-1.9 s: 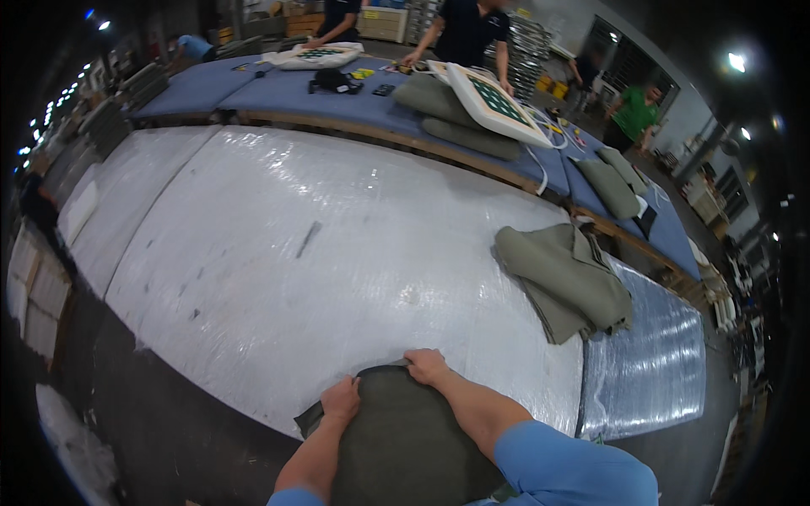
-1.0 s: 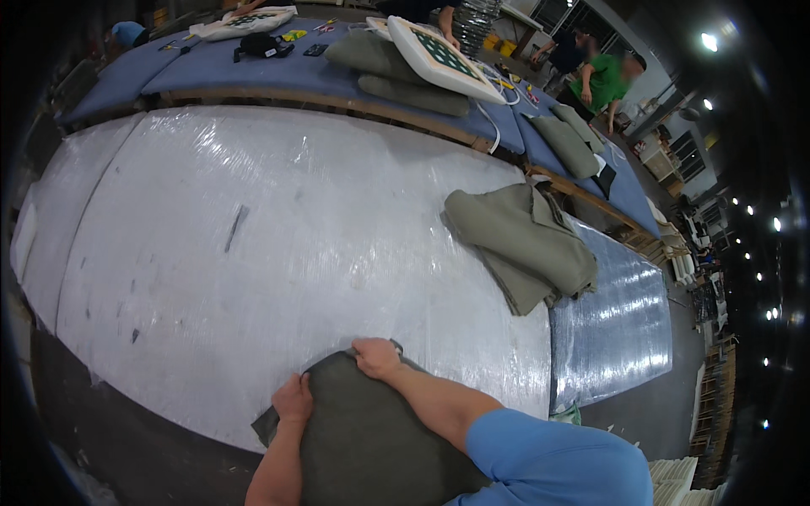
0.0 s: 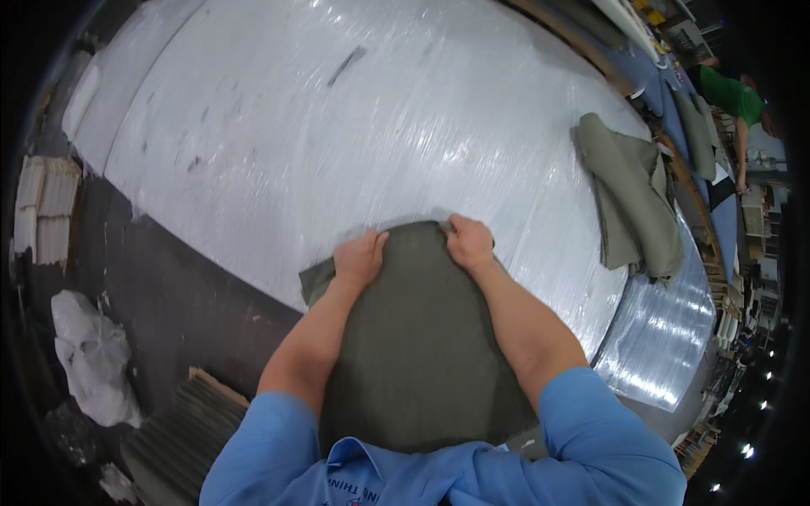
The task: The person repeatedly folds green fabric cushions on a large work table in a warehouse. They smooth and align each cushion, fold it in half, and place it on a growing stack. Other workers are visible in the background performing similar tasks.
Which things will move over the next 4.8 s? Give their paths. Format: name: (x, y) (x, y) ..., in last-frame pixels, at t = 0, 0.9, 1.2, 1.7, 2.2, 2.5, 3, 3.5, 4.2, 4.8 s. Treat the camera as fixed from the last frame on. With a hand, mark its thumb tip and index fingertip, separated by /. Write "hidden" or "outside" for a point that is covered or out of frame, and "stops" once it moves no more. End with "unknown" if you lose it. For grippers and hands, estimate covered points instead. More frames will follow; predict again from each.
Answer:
olive green fabric cushion: (418, 339) (426, 349) (425, 348) (423, 322) (524, 361) (600, 361) (614, 352) (589, 378) (567, 374) (569, 373)
left hand: (385, 234)/(372, 245) (360, 403)/(387, 371) (363, 348)/(373, 322) (246, 312)/(270, 297) (323, 405)/(345, 344) (553, 434)/(593, 396) (590, 426)/(636, 366) (581, 447)/(613, 413) (576, 491)/(596, 453) (562, 498)/(580, 468)
right hand: (446, 228)/(450, 226) (444, 382)/(423, 344) (465, 331)/(459, 301) (562, 262)/(514, 264) (641, 283)/(624, 264) (654, 276)/(620, 271) (680, 271)/(644, 268) (657, 289)/(631, 285) (662, 272)/(634, 274) (658, 268)/(641, 258)

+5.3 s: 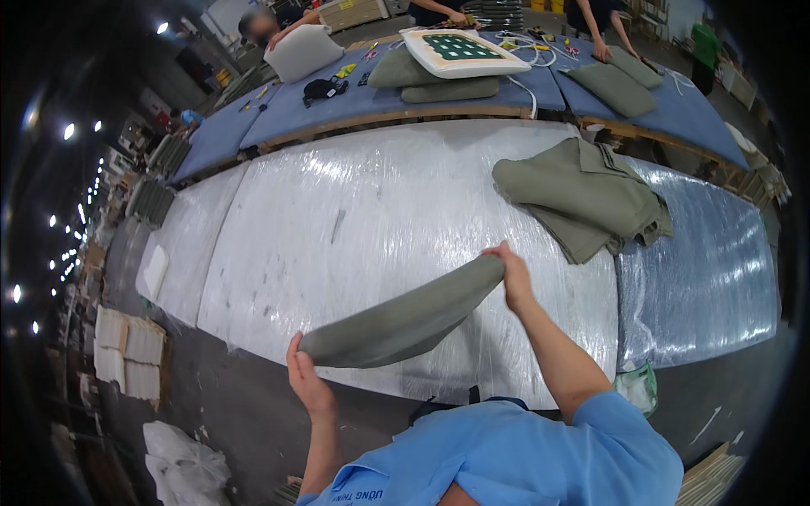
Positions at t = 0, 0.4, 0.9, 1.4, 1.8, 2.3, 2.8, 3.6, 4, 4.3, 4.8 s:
olive green fabric cushion: (405, 321) (395, 342) (404, 368) (417, 373) (422, 380) (424, 358) (400, 397) (322, 473) (274, 494) outside outside
left hand: (297, 351)/(304, 337) (281, 367)/(296, 362) (344, 392)/(344, 391) (373, 362)/(375, 378) (378, 355)/(373, 370) (360, 340)/(357, 354) (378, 427)/(386, 435) outside outside outside outside
right hand: (502, 240)/(481, 254) (476, 277)/(449, 294) (468, 338)/(488, 318) (457, 333)/(485, 340) (457, 322)/(485, 328) (454, 295)/(466, 302) (428, 338)/(440, 337) (345, 437)/(371, 425) (304, 445)/(318, 443) (197, 447)/(204, 446) outside

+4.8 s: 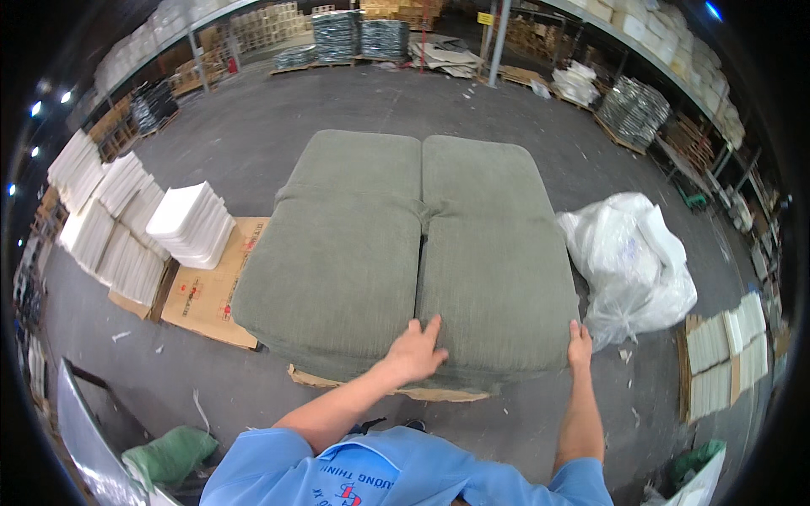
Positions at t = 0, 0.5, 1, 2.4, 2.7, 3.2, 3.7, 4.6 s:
olive green fabric cushion: (496, 291) (489, 292) (474, 292) (497, 286) stops
left hand: (446, 351)/(429, 313) (466, 352)/(465, 322) (322, 303)/(308, 280) (489, 319)/(480, 291) (465, 276)/(442, 257) (482, 226)/(462, 206) (457, 218)/(435, 207) (422, 185)/(395, 196)
right hand: (572, 320)/(583, 325) (564, 323)/(571, 321) (537, 293)/(553, 290) (582, 454)/(575, 459) (592, 337)/(586, 342) (552, 220)/(544, 225) (513, 204)/(503, 216) (509, 220)/(503, 221)

